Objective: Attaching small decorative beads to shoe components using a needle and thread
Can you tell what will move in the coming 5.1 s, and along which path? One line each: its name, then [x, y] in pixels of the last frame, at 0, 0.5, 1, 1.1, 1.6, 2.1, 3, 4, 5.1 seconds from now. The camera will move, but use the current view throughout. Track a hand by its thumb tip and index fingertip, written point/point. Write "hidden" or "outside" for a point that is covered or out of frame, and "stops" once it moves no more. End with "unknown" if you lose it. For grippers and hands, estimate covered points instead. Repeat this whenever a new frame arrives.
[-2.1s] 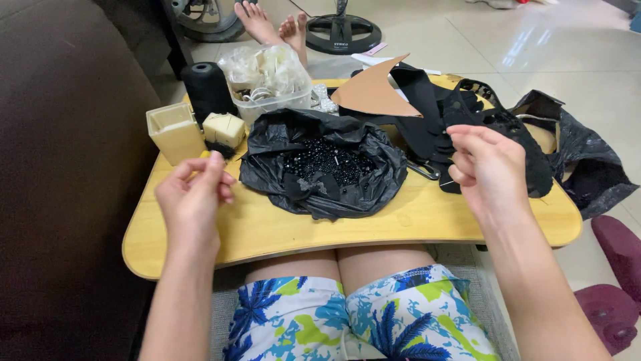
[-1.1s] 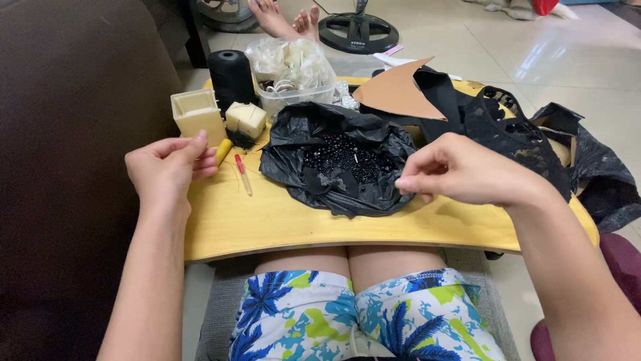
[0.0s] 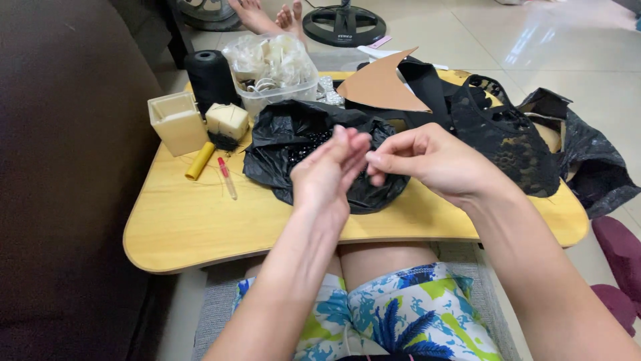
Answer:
sewing needle with black thread: [368, 156] [400, 107] [427, 90] [425, 100] [401, 109] [374, 123] [506, 108] [304, 115] [329, 97]
left hand: [339, 125]/[350, 131] [317, 131]/[330, 136] [238, 107]/[255, 107] [222, 100]/[241, 103] [187, 88]/[203, 93] [168, 64]/[181, 69] [265, 123]/[279, 126] [200, 154]/[215, 160] [340, 185]/[348, 183]
right hand: [370, 164]/[365, 171] [406, 111]/[402, 113] [434, 88]/[422, 107] [429, 100]/[419, 117] [407, 112]/[398, 126] [382, 124]/[375, 137] [508, 110]/[495, 122] [307, 115]/[306, 130] [330, 97]/[326, 110]

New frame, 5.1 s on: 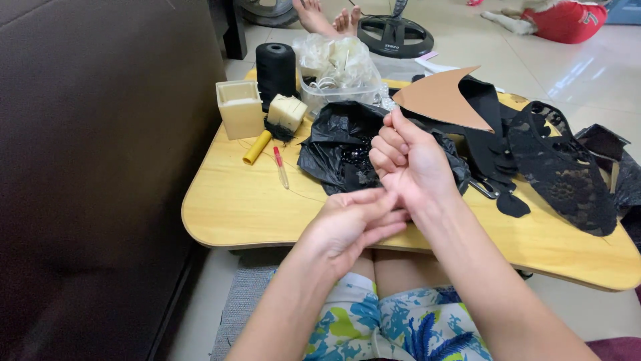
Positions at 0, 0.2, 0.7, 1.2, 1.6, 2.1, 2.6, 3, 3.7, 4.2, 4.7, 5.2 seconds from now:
sewing needle with black thread: [394, 108] [392, 109] [431, 127] [437, 136] [393, 162] [462, 168] hidden hidden hidden hidden hidden hidden
metal thread snips: [482, 187] [482, 187] [482, 187] [482, 187] [482, 187] [472, 186] [466, 186] [429, 179] [336, 162] [311, 159] [308, 161] [269, 123]
left hand: [392, 193]/[395, 193] [358, 162]/[364, 163] [249, 143]/[260, 141] [242, 139]/[253, 138] [289, 156]/[296, 151] [302, 168]/[304, 159] [299, 171]/[301, 157] [301, 172]/[304, 156] [303, 172]/[303, 155] [304, 172]/[305, 155] [304, 174]/[305, 153] [314, 178]/[310, 171]
right hand: [395, 108]/[389, 120] [395, 112]/[387, 124] [436, 126]/[430, 137] [445, 141]/[439, 152] [400, 161]/[397, 165] [472, 182]/[461, 174] [475, 185]/[487, 186] [476, 183]/[481, 190] [322, 152]/[334, 179] [303, 151]/[325, 178] [300, 154]/[325, 178] [272, 136]/[271, 129]

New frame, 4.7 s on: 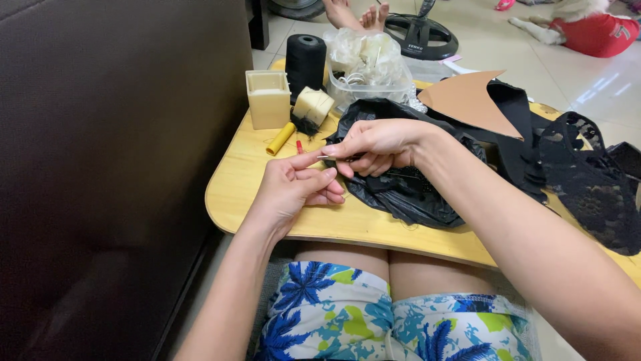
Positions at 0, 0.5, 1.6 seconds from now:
metal thread snips: [339, 158] [303, 116] [246, 169]
left hand: [330, 170]/[331, 150] [339, 176]/[334, 168] [303, 130]/[308, 126]
right hand: [328, 150]/[350, 176] [301, 130]/[299, 123] [400, 169]/[395, 183]

